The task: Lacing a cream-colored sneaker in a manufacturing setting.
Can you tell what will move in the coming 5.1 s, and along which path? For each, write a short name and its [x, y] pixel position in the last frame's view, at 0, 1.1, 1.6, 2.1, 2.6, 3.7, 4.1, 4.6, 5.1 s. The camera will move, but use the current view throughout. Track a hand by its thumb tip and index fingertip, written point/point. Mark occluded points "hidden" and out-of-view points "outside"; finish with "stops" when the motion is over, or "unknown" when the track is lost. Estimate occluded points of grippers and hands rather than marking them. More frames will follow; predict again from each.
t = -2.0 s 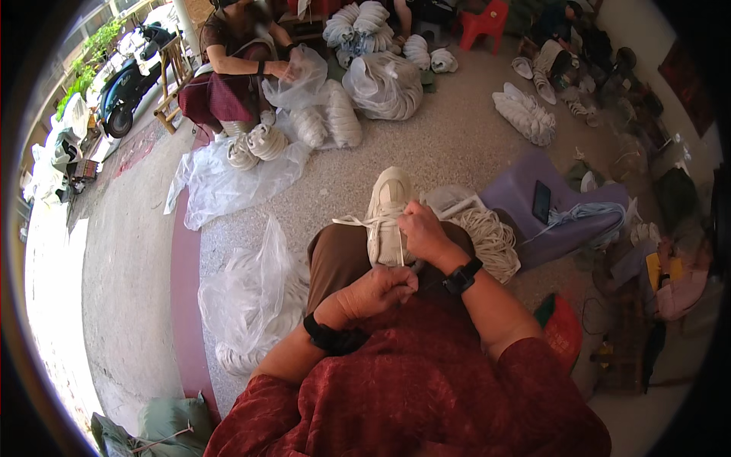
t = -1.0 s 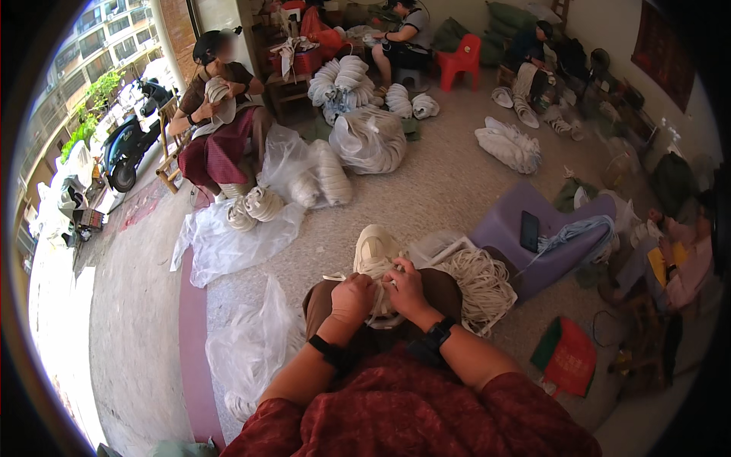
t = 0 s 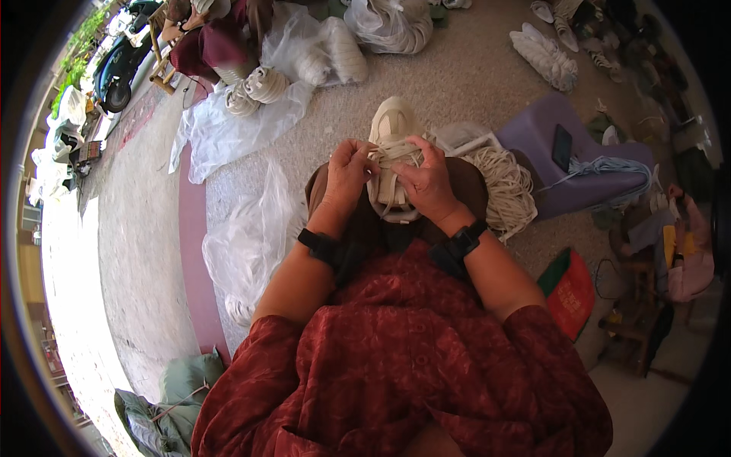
cream flat shoelace: [392, 154] [395, 160] [393, 158] [395, 158] [398, 158] [400, 166] [404, 159] [393, 162] [399, 156]
left hand: [365, 147]/[370, 152] [361, 166]/[353, 156] [365, 152]/[367, 154] [366, 161]/[358, 168] [363, 152]/[362, 154] [373, 164]/[369, 177] [388, 175]/[371, 160] [315, 186]/[305, 194] [375, 182]/[372, 167]
right hand: [403, 175]/[398, 163] [422, 166]/[421, 156] [411, 150]/[414, 154] [424, 156]/[432, 159] [424, 144]/[423, 150] [433, 159]/[443, 163] [513, 170]/[521, 167] [415, 180]/[434, 158] [421, 176]/[435, 164]

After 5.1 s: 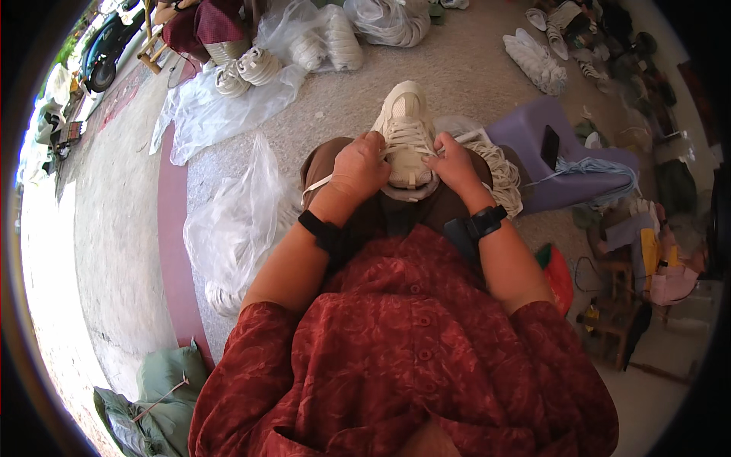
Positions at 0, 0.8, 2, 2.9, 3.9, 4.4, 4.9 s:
left hand: [382, 161]/[380, 147] [386, 159]/[380, 162] [393, 146]/[387, 147] [388, 158]/[384, 151] [358, 147]/[360, 142] [381, 141]/[367, 152] [389, 148]/[380, 151]
right hand: [425, 160]/[439, 150] [429, 153]/[433, 154] [428, 150]/[427, 145] [432, 144]/[426, 144] [429, 150]/[426, 144] [434, 134]/[438, 137] [430, 124]/[430, 123]

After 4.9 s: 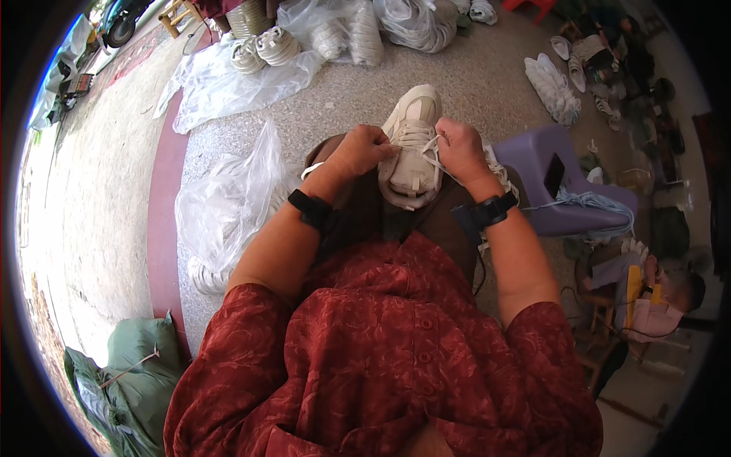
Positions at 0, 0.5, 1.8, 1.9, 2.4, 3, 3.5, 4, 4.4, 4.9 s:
left hand: [396, 150]/[386, 152] [394, 147]/[395, 148] [372, 154]/[371, 152] [354, 155]/[354, 154] [207, 225]/[207, 225] [363, 174]/[358, 179] [379, 147]/[374, 151] [383, 146]/[378, 151] [389, 142]/[385, 148] [396, 148]/[383, 151]
right hand: [440, 133]/[440, 132] [437, 145]/[438, 148] [476, 178]/[477, 178] [487, 184]/[487, 183] [529, 276]/[527, 273] [444, 189]/[452, 193] [433, 151]/[438, 158] [430, 155]/[433, 153] [433, 166]/[437, 165] [411, 159]/[410, 159]

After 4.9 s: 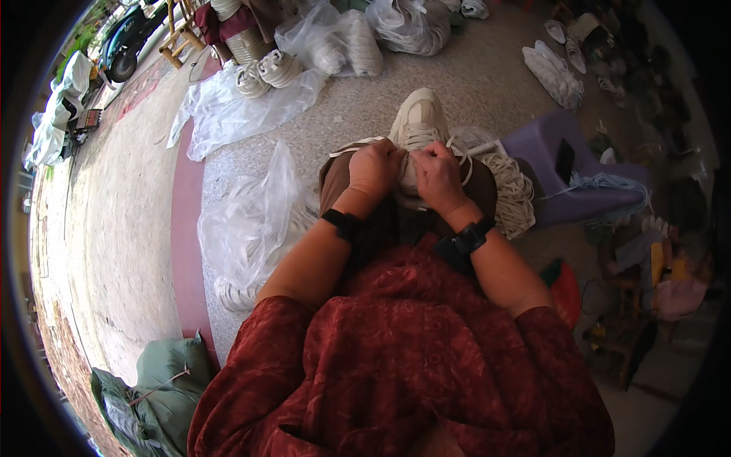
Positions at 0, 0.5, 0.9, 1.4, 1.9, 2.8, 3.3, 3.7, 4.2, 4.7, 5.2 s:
cream flat shoelace: [417, 137] [413, 136] [430, 148] [441, 145] [435, 141] [420, 149] [423, 146] [422, 153] [422, 156] [422, 155] [423, 150]
left hand: [403, 153]/[391, 157] [393, 157]/[392, 154] [398, 154]/[397, 152] [428, 165]/[424, 164] [429, 161]/[427, 160] [382, 151]/[377, 153] [413, 147]/[407, 148] [394, 156]/[384, 153] [373, 168]/[363, 170] [319, 181]/[317, 181] [406, 155]/[397, 153]
right hand: [418, 161]/[417, 161] [407, 158]/[407, 156] [490, 166]/[488, 166] [507, 181]/[502, 189] [498, 181]/[494, 186] [446, 159]/[449, 156] [436, 147]/[436, 152] [445, 152]/[453, 143] [466, 186]/[472, 188] [529, 213]/[532, 220] [479, 215]/[481, 203]

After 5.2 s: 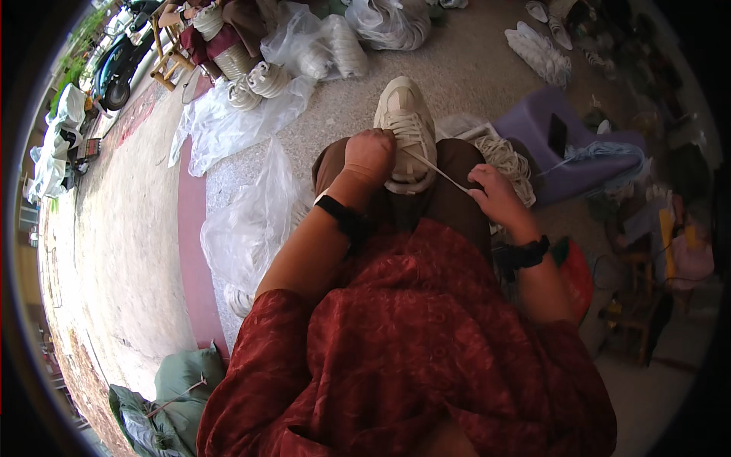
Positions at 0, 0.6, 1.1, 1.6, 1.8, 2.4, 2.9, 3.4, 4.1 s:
left hand: [392, 144]/[383, 143] [395, 147]/[390, 144] [393, 154]/[379, 139] [349, 163]/[346, 159] [282, 177]/[282, 177] [273, 200]/[272, 206] [379, 148]/[377, 149] [377, 151]/[373, 153] [378, 142]/[374, 145]
right hand: [472, 194]/[471, 182] [444, 164]/[442, 160] [489, 162]/[485, 156] [502, 177]/[500, 172] [538, 187]/[537, 183] [515, 199]/[518, 204] [432, 144]/[441, 150] [426, 141]/[433, 146] [426, 152]/[432, 150]

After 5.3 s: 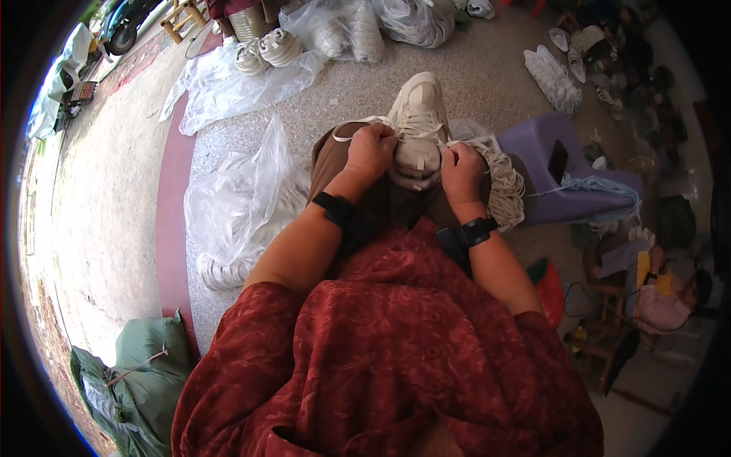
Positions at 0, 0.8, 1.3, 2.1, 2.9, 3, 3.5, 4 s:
cream flat shoelace: [418, 127] [436, 132] [436, 126] [420, 136] [419, 136] [420, 136] [422, 134] [426, 127]
left hand: [396, 138]/[393, 138] [426, 148]/[422, 144] [433, 149]/[429, 146] [354, 123]/[353, 132] [286, 172]/[285, 171] [284, 175]/[283, 174] [346, 181]/[340, 190] [426, 166]/[417, 164]
right hand: [448, 148]/[448, 150] [464, 190]/[466, 191] [455, 170]/[455, 172] [506, 169]/[502, 172] [520, 197]/[522, 195] [525, 198]/[527, 197] [489, 183]/[492, 188] [441, 149]/[449, 153]

